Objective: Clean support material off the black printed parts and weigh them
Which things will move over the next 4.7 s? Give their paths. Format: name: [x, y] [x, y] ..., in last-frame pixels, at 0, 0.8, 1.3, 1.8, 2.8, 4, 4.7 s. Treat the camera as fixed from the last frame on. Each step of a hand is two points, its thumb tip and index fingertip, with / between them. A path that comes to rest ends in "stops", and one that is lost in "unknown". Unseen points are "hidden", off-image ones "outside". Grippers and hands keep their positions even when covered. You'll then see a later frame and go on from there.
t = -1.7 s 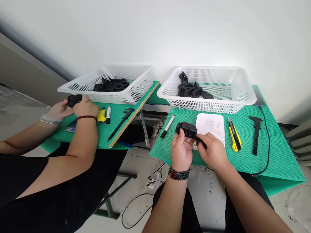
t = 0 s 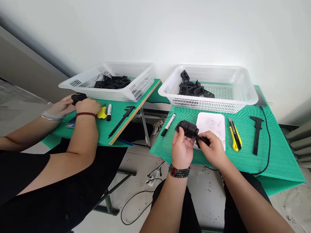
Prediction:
small black sandpaper piece: [203, 140] [202, 141] [206, 141] [206, 140] [198, 149] [204, 143] [202, 146]
right hand: [200, 140]/[197, 137] [199, 142]/[195, 138] [201, 140]/[200, 138] [205, 137]/[204, 137] [193, 149]/[188, 146] [204, 141]/[198, 142] [201, 144]/[195, 145]

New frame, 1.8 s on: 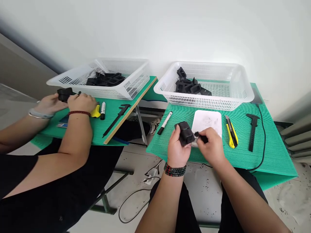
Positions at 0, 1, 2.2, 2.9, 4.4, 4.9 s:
small black sandpaper piece: [202, 138] [195, 147] [201, 141] [198, 145] [200, 134] [200, 135]
right hand: [201, 135]/[200, 135] [189, 147]/[185, 144] [201, 139]/[195, 140] [197, 143]/[192, 144] [204, 136]/[196, 140] [202, 137]/[195, 141]

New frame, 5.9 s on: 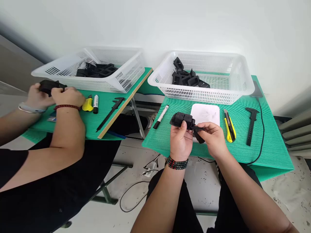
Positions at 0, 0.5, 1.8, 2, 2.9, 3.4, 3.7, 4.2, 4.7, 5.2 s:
black 3D-printed part: [183, 121] [188, 122] [190, 121] [193, 121] [202, 133] [203, 136] [203, 134] [193, 130] [193, 130] [183, 128]
small black sandpaper piece: [198, 133] [205, 127] [203, 126] [206, 131] [207, 128] [208, 131] [214, 131] [209, 131] [204, 135] [196, 138]
left hand: [188, 121]/[183, 117] [191, 122]/[186, 118] [179, 119]/[188, 116] [188, 120]/[193, 122] [198, 128]/[208, 137] [199, 125]/[198, 139] [197, 124]/[198, 136] [183, 117]/[193, 124] [183, 119]/[193, 120] [173, 119]/[182, 120]
right hand: [197, 130]/[199, 126] [203, 129]/[204, 126] [205, 125]/[204, 123] [201, 127]/[198, 127] [204, 127]/[200, 128] [206, 126]/[206, 127] [210, 125]/[212, 126] [209, 126]/[211, 125] [201, 128]/[199, 128] [194, 134]/[191, 135]

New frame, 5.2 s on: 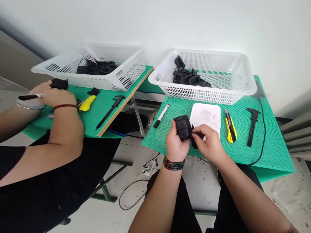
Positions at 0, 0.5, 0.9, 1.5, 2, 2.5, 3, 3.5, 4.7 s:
black 3D-printed part: [183, 127] [197, 132] [191, 132] [193, 132] [200, 136] [196, 134] [203, 145] [196, 139] [196, 139]
small black sandpaper piece: [196, 138] [210, 130] [203, 133] [204, 131] [213, 123] [208, 129] [212, 126] [208, 124] [207, 126]
left hand: [173, 118]/[183, 120] [189, 119]/[197, 122] [183, 121]/[192, 122] [186, 122]/[195, 123] [191, 124]/[199, 124] [188, 123]/[195, 123] [202, 130]/[205, 135] [192, 128]/[193, 128] [183, 117]/[194, 128]
right hand: [195, 134]/[192, 135] [205, 127]/[202, 127] [201, 130]/[197, 130] [204, 128]/[199, 128] [215, 118]/[216, 119] [201, 128]/[201, 123] [207, 123]/[211, 123] [205, 129]/[207, 119] [202, 128]/[202, 122]

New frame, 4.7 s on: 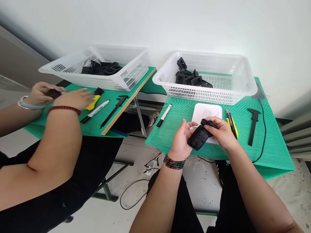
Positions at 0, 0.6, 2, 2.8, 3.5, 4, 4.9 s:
black 3D-printed part: [199, 137] [199, 127] [206, 140] [210, 134] [206, 129] [206, 133] [190, 128]
small black sandpaper piece: [209, 125] [212, 122] [211, 123] [213, 120] [218, 119] [216, 120] [206, 123]
left hand: [186, 116]/[196, 126] [192, 123]/[193, 118] [200, 126]/[206, 128] [197, 132]/[200, 114] [194, 125]/[192, 111] [200, 125]/[204, 122] [184, 120]/[183, 114]
right hand: [204, 126]/[204, 121] [208, 121]/[210, 118] [207, 124]/[211, 121] [211, 121]/[215, 119] [214, 119]/[217, 117] [212, 120]/[215, 117] [203, 125]/[206, 120]

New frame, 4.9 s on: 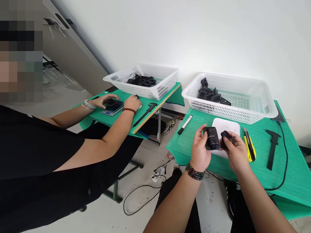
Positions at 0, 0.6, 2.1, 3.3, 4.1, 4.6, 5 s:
black 3D-printed part: [212, 138] [206, 138] [219, 151] [218, 147] [230, 144] [225, 150] [237, 144]
small black sandpaper piece: [226, 137] [218, 149] [228, 146] [222, 136] [220, 135] [216, 139] [225, 147]
left hand: [208, 131]/[206, 125] [202, 129]/[202, 127] [223, 143]/[226, 140] [217, 132]/[220, 133] [228, 138]/[221, 132] [225, 136]/[222, 143] [230, 142]/[228, 150]
right hand: [224, 137]/[226, 134] [213, 146]/[213, 147] [224, 141]/[226, 146] [216, 146]/[218, 132] [241, 133]/[229, 131] [230, 135]/[221, 141] [242, 128]/[236, 133]

